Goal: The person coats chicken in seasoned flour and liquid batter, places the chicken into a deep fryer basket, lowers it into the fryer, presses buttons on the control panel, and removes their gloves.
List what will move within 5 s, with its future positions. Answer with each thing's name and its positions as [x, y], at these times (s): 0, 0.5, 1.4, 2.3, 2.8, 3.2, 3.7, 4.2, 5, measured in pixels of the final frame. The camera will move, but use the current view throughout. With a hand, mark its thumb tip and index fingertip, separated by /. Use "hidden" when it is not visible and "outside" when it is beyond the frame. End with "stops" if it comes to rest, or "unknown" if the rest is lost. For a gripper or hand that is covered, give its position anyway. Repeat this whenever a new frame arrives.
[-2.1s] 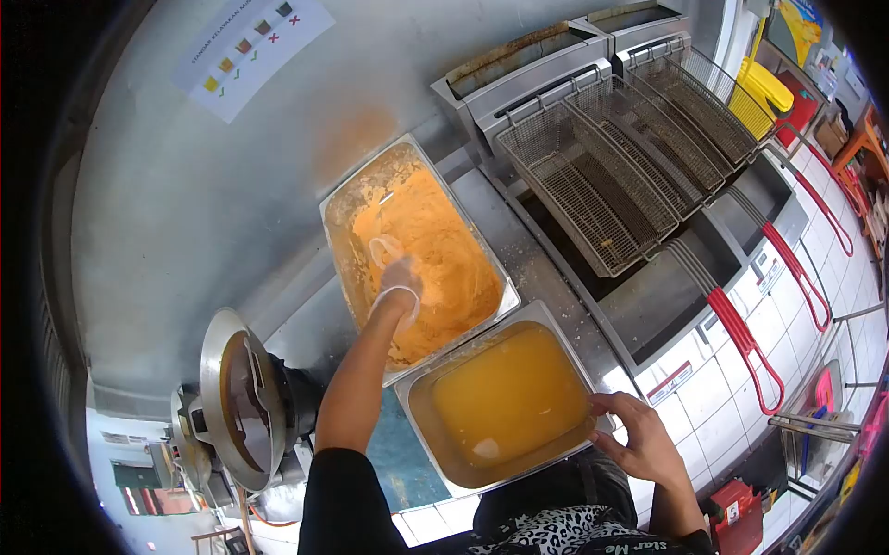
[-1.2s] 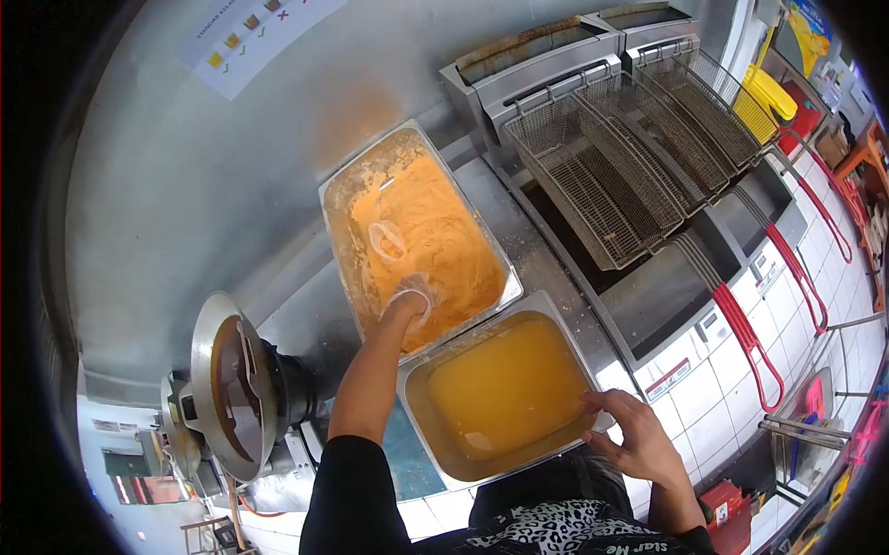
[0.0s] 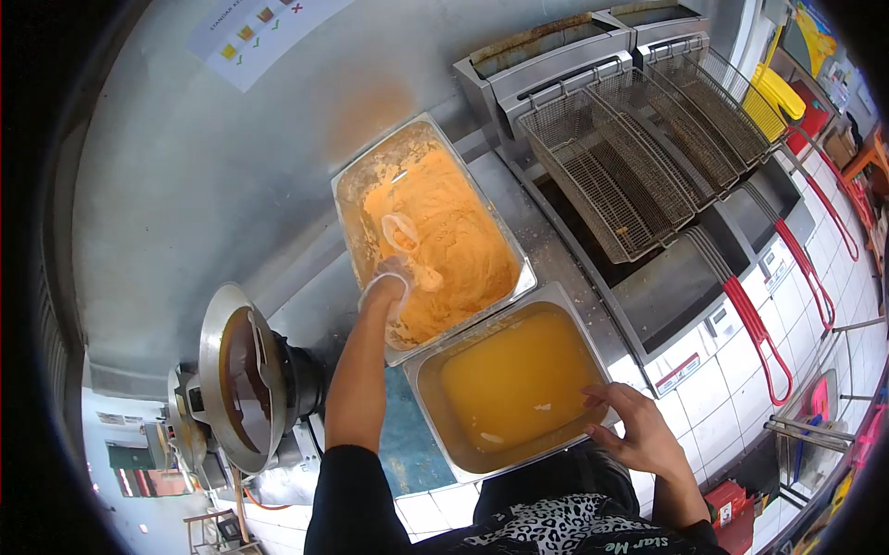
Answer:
breaded chicken drumstick: [426, 277] [416, 269] [499, 367] [487, 378] [438, 279] [439, 285] [441, 291] hidden hidden
left hand: [407, 271]/[404, 272] [398, 268]/[390, 250] [485, 366]/[483, 364] [478, 384]/[470, 369] [439, 295]/[434, 281] [439, 313]/[436, 308] [409, 295]/[411, 294] [461, 262]/[471, 237] [462, 288]/[453, 274]
right hand: [589, 428]/[591, 393] [593, 430]/[595, 393] [582, 439]/[583, 409] [574, 441]/[575, 407] [568, 432]/[566, 396] [562, 413]/[561, 380] [561, 399]/[556, 363] [574, 397]/[574, 362] [577, 407]/[575, 371]

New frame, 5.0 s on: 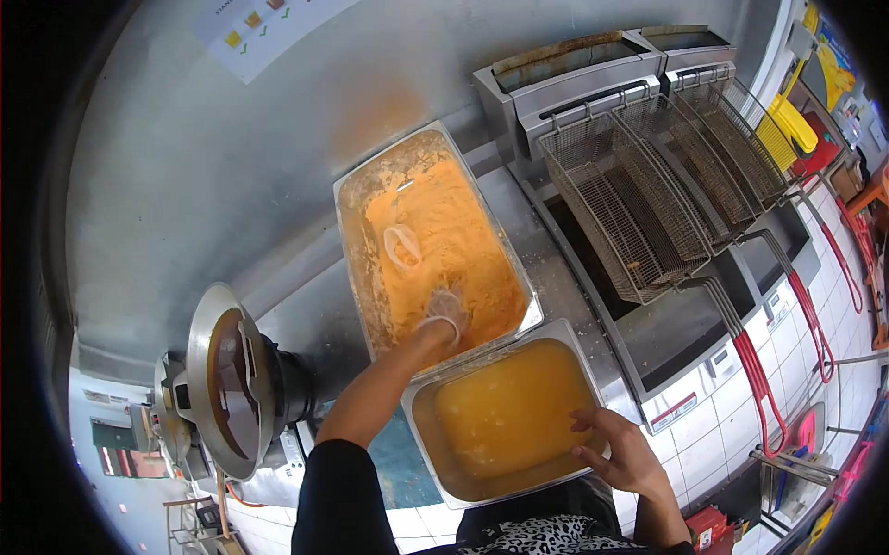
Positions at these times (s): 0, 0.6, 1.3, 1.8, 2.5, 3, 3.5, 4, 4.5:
left hand: [462, 309]/[454, 293] [453, 302]/[444, 289] [432, 281]/[438, 282] [448, 279]/[433, 276] [439, 318]/[438, 321] [472, 289]/[463, 280] [491, 290]/[470, 264] [474, 295]/[455, 284] [456, 279]/[446, 278]
right hand: [577, 453]/[578, 418] [589, 444]/[592, 408] [577, 437]/[581, 402] [579, 439]/[582, 406] [573, 444]/[574, 409] [592, 440]/[593, 406] [597, 450]/[599, 413] stops

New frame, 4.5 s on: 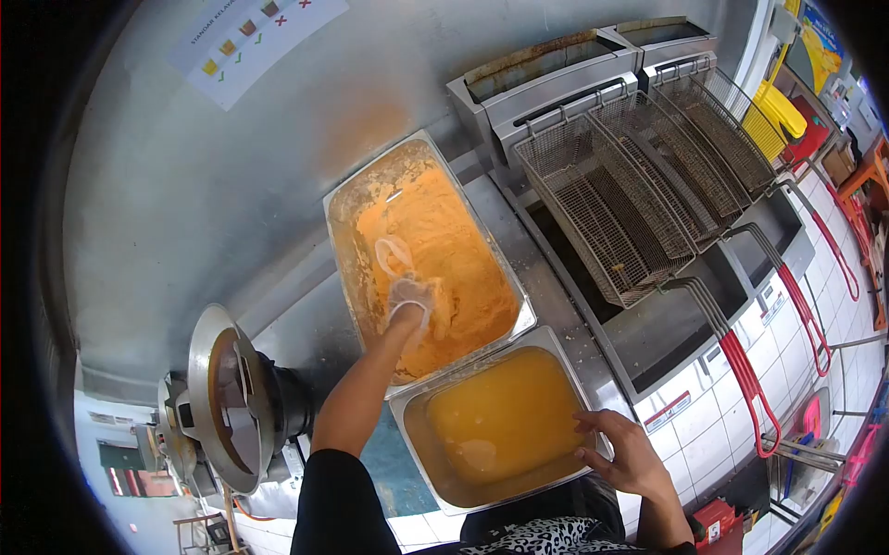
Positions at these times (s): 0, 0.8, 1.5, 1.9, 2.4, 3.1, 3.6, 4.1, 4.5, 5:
left hand: [442, 289]/[434, 288] [446, 310]/[440, 301] [431, 312]/[427, 309] [427, 306]/[417, 296] [422, 307]/[409, 296] [420, 285]/[413, 280] [410, 289]/[406, 288] [413, 296]/[406, 281] [419, 347]/[425, 333] [451, 306]/[451, 303]
right hand: [578, 454]/[580, 420] [574, 461]/[574, 426] [585, 466]/[586, 431] [580, 465]/[578, 431] [581, 464]/[582, 430] [582, 466]/[582, 431] [588, 468]/[590, 434] [564, 493]/[565, 458] [555, 488]/[553, 454] [583, 465]/[584, 428]

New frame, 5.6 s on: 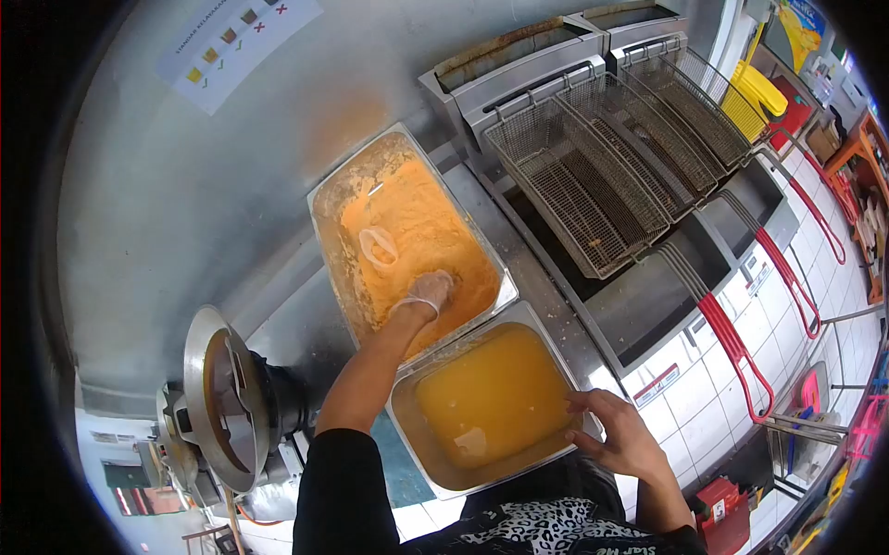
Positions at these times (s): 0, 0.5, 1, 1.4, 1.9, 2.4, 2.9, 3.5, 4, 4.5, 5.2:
breaded chicken drumstick: [426, 283] [421, 291] [415, 286] [415, 284] [416, 291] [411, 291] [388, 291] [408, 291] [388, 269] [520, 169] [631, 176]
left hand: [444, 298]/[447, 289] [406, 289]/[403, 286] [391, 288]/[388, 280] [398, 279]/[392, 273] [407, 296]/[395, 290] [406, 281]/[395, 278] [387, 276]/[373, 269] [404, 282]/[391, 276] [368, 255]/[365, 241] [514, 131]/[519, 125] [655, 155]/[645, 127]
right hand: [572, 437]/[572, 399] [570, 447]/[571, 407] [560, 453]/[562, 416] [561, 459]/[564, 422] [562, 464]/[563, 429] [612, 446]/[613, 411] [677, 427]/[678, 402] [654, 486]/[664, 462] [646, 488]/[656, 465] [707, 423]/[713, 405] [785, 338]/[783, 324]

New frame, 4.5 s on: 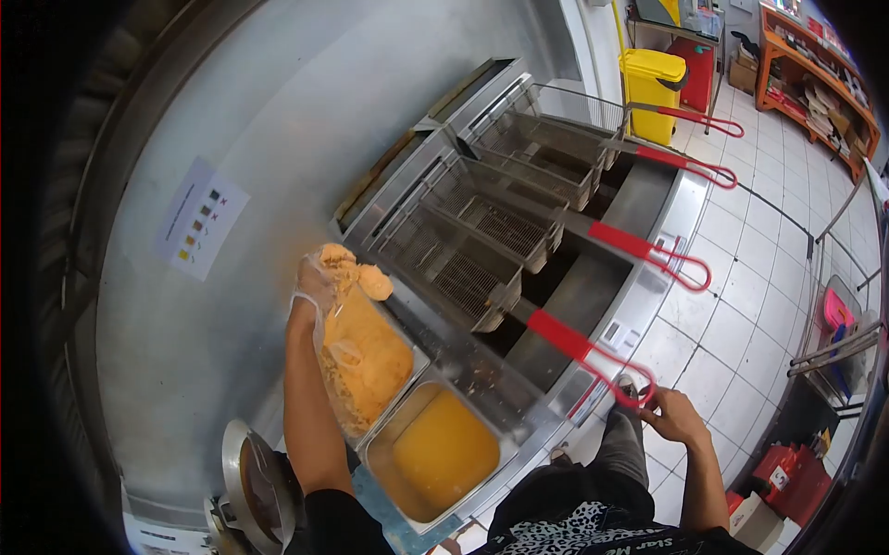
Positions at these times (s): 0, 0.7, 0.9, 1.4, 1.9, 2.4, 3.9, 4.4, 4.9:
breaded chicken drumstick: [369, 280] [506, 233] stops
gray fryer cabinet door: hidden hidden hidden hidden [614, 368] [646, 405] [658, 416] stops
left hand: [347, 263]/[349, 258] [499, 210]/[486, 191] [465, 209]/[448, 196] outside/[425, 544] outside [654, 519]/[640, 518] [564, 525]/[564, 527] [568, 527]/[567, 529] [574, 524]/[573, 527]
right hand: [639, 417]/[645, 398] [715, 297]/[711, 285] [692, 283]/[684, 271] [659, 321]/[654, 325] [646, 313]/[650, 325] [688, 410]/[680, 425] [686, 425]/[682, 430] stops

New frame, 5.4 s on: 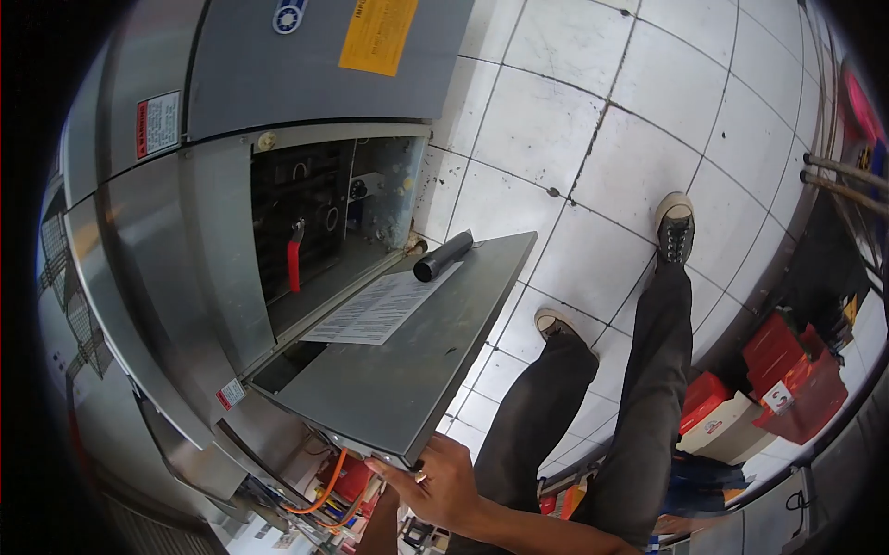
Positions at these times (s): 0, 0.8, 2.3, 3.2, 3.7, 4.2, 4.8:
gray fryer cabinet door: [400, 350] [233, 255] [227, 269] [227, 269] [227, 269] hidden hidden
gray fryer cabinet door: [336, 53] [336, 53] [448, 121] [349, 99] outside hidden hidden
left hand: [411, 463]/[419, 461] [293, 494]/[318, 473] [361, 454]/[385, 432] [317, 474]/[395, 438] [366, 552]/[358, 520] [372, 486]/[373, 496] [365, 490]/[365, 499]
right hand: [373, 464]/[380, 448] [192, 241]/[211, 236] outside unknown

